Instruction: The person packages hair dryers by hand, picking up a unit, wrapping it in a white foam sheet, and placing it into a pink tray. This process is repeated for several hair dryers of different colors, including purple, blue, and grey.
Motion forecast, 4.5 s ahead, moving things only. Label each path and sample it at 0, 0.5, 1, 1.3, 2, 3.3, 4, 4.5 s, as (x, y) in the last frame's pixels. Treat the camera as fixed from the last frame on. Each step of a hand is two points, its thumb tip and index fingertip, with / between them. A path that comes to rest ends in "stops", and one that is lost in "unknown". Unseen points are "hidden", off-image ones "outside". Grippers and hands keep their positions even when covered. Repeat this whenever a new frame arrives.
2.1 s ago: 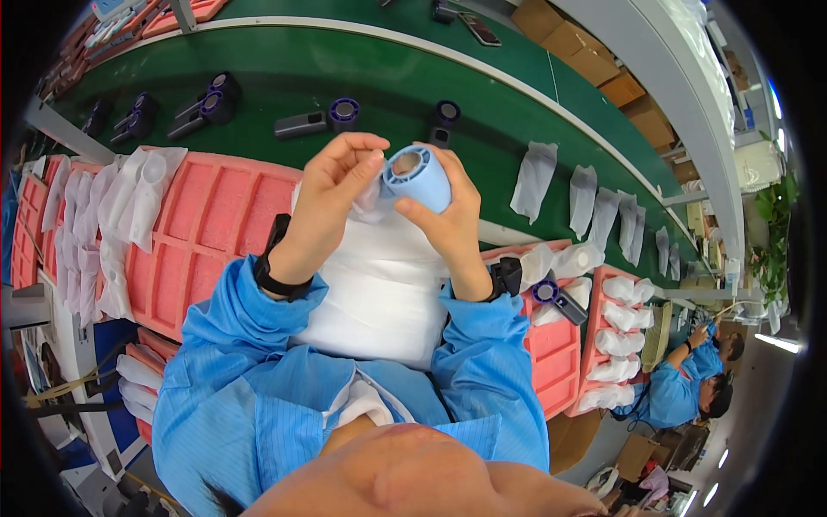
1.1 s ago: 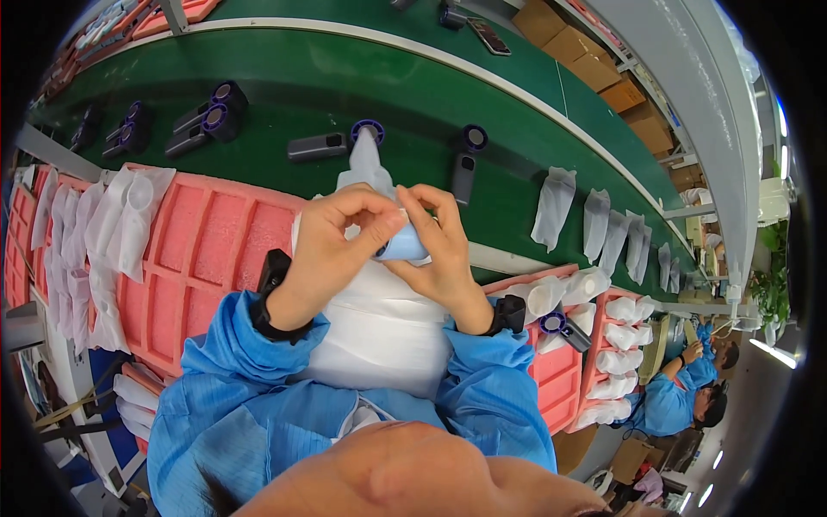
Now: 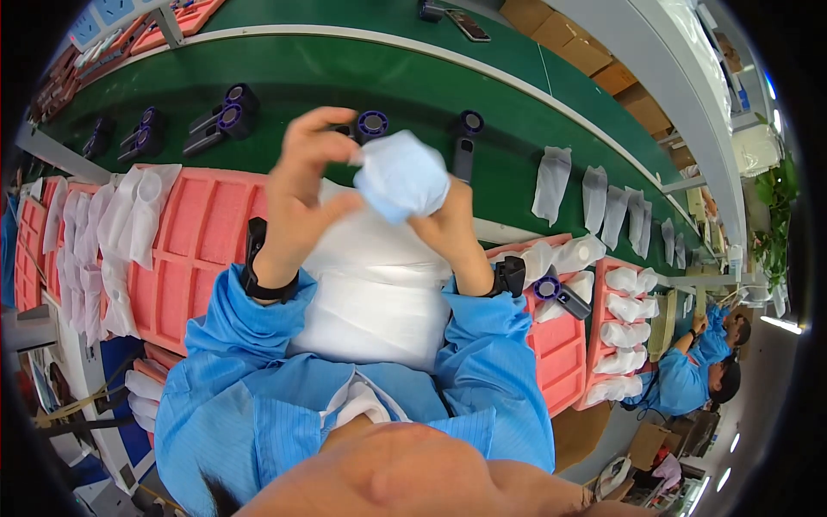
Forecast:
light blue hair dryer: (402, 178) (381, 179) (367, 174) (320, 213) (126, 268) (194, 464) hidden hidden
white foam sleeve: (402, 174) (381, 179) (370, 174) (322, 214) (126, 268) (193, 463) hidden hidden
left hand: (377, 242)/(374, 198) (377, 221)/(332, 185) (352, 221)/(330, 191) (255, 170)/(280, 162) (144, 273)/(117, 263) (201, 457)/(202, 466) (88, 392)/(82, 392) (373, 212)/(376, 204)
right hand: (396, 202)/(404, 166) (410, 194)/(421, 169) (381, 209)/(400, 181) (356, 269)/(352, 227) (407, 219)/(394, 188) (422, 183)/(412, 161) (525, 121)/(523, 102) (507, 160)/(519, 144)

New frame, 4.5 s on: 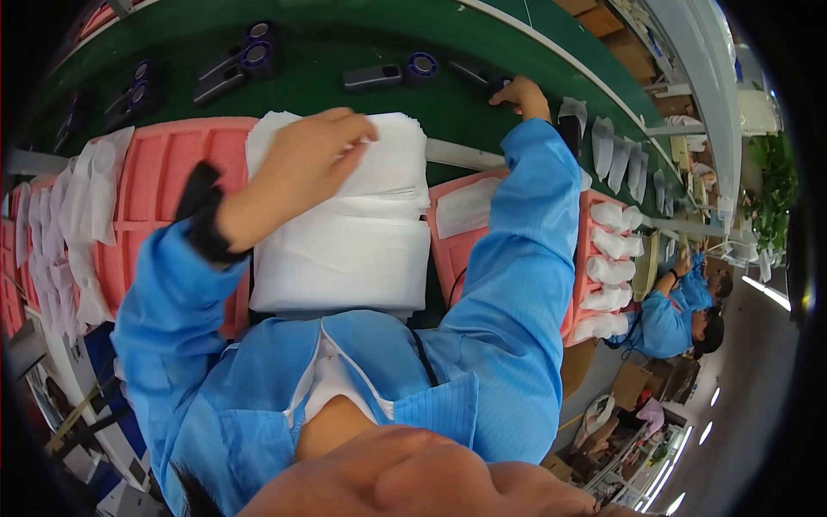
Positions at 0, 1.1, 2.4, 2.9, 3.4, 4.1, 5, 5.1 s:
grey and purple hair dryer: (483, 78) (442, 69) (362, 73) (358, 73) (383, 68) (336, 82) (534, 93) (534, 97)
white foam sleeve: hidden (354, 115) (331, 62) (333, 50) (379, 65) (346, 78) (534, 93) (534, 97)
left hand: (359, 151)/(362, 142) (368, 110)/(365, 118) (334, 76)/(319, 56) (325, 79)/(342, 89) (393, 155)/(394, 94) (366, 125)/(338, 74) (395, 141)/(383, 131) (392, 148)/(381, 138)
right hand: (494, 103)/(507, 88) (463, 136)/(476, 84) (364, 117)/(382, 65) (373, 114)/(398, 64) (377, 109)/(419, 51) (366, 121)/(381, 88) (519, 93)/(535, 95) (517, 99)/(534, 99)

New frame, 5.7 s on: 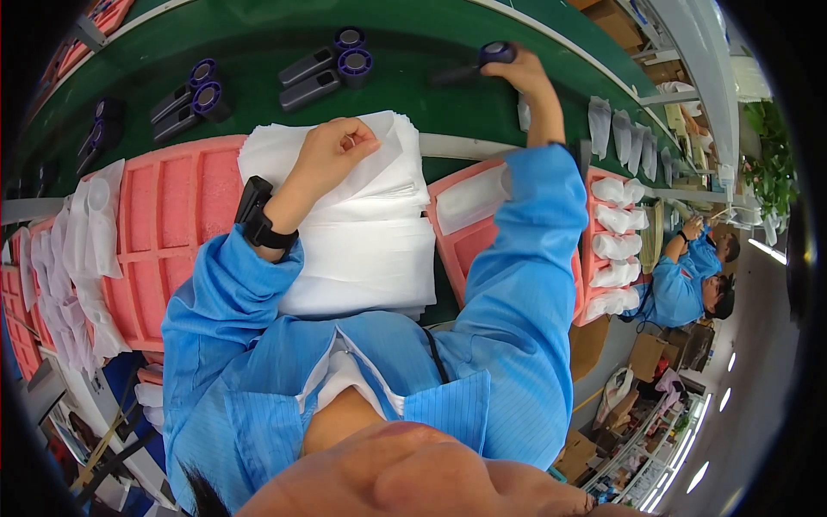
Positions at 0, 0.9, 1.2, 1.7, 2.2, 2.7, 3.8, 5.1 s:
grey and purple hair dryer: (478, 62) (363, 116) (355, 99) (293, 116) (330, 85) (324, 89) (469, 64) (469, 64)
white foam sleeve: (375, 153) (319, 97) (343, 93) (292, 110) (324, 81) (320, 85) (469, 64) (469, 64)
grey and purple hair dryer: (329, 76) (329, 76) (329, 76) (329, 76) (329, 76) (329, 76) (399, 83) (367, 95)
white foam sleeve: hidden hidden hidden hidden hidden hidden (367, 153) (352, 80)
left hand: (375, 149)/(368, 147) (299, 106)/(296, 96) (356, 162)/(373, 129) (326, 158)/(309, 91) (317, 134)/(294, 114) (307, 119)/(287, 110) (373, 149)/(365, 144) (355, 153)/(354, 93)
right hand: (488, 77)/(498, 50) (362, 144)/(342, 77) (353, 119)/(362, 55) (328, 153)/(350, 87) (343, 126)/(359, 90) (343, 129)/(359, 91) (408, 94)/(426, 62) (345, 117)/(384, 50)

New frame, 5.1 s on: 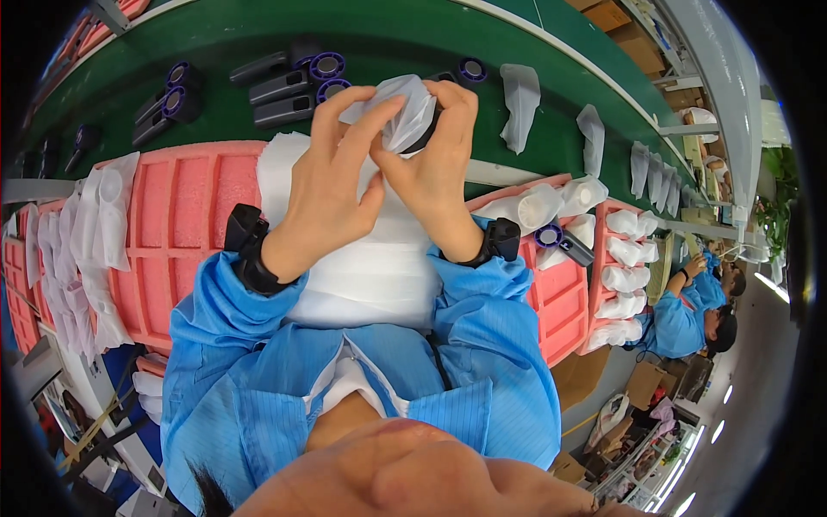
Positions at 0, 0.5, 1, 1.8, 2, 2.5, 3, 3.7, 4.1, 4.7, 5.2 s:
grey and purple hair dryer: (407, 121) (362, 101) (363, 102) (512, 133) stops
white foam sleeve: (398, 110) (368, 95) (357, 102) (512, 133) stops
grey and purple hair dryer: (463, 72) (463, 72) (463, 72) (467, 81) (496, 56) (456, 134) (413, 142) (384, 130) (371, 122) (367, 124) (473, 87)
white foam sleeve: hidden hidden hidden (399, 172) (390, 169) (353, 158) (333, 103) (379, 123) (385, 116) (362, 125) (473, 87)
grey and purple hair dryer: (304, 105) (304, 105) (304, 105) (304, 105) (304, 105) (304, 105) (304, 105) (304, 105) (304, 105) (304, 105) (406, 109)
left hand: (385, 176)/(391, 115) (340, 139)/(311, 94) (314, 110)/(292, 98) (404, 169)/(399, 163) (401, 169)/(394, 166) (359, 136)/(356, 138) (333, 118)/(331, 113) (374, 171)/(386, 127) (351, 178)/(336, 122) (323, 120)/(307, 110) (405, 165)/(394, 156)
right hand: (377, 135)/(427, 72) (373, 154)/(386, 110) (386, 156)/(395, 117) (478, 87)/(478, 60) (502, 79)/(512, 45) (458, 168)/(477, 104) (406, 178)/(440, 107) (366, 158)/(404, 81) (368, 181)/(367, 127) (391, 166)/(392, 137) (434, 120)/(450, 94)

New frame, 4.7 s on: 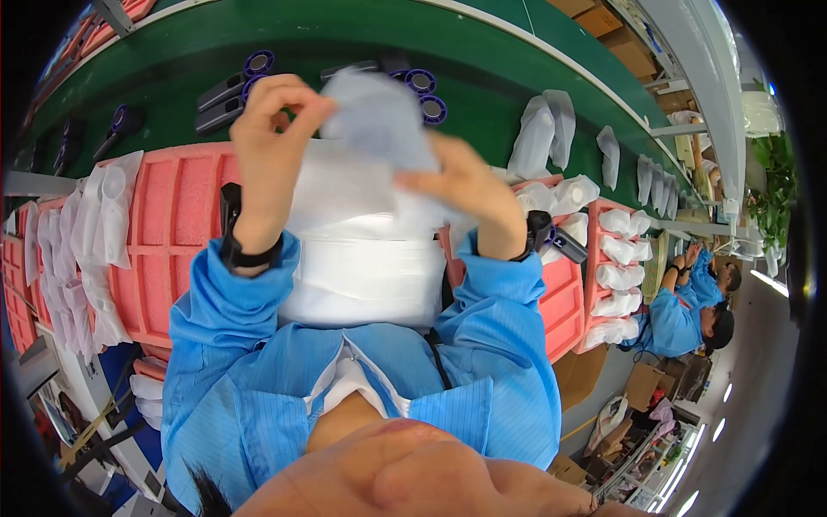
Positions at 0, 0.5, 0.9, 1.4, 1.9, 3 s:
grey and purple hair dryer: (381, 125) (479, 93) stops
white foam sleeve: (379, 125) (479, 93) stops
grey and purple hair dryer: (428, 110) (412, 113) (487, 110) (404, 146) (422, 125) (380, 129)
white foam sleeve: hidden hidden (392, 166) (358, 126) (410, 116) (383, 130)
left hand: (341, 120)/(325, 108) (412, 168)/(401, 159) (396, 159)/(391, 159) (350, 120)/(356, 123) (397, 182)/(408, 142) (353, 132)/(334, 125)
right hand: (403, 167)/(403, 140) (438, 125)/(453, 100) (488, 127)/(515, 92) (402, 172)/(409, 112) (397, 144)/(429, 82) (389, 188)/(391, 141)

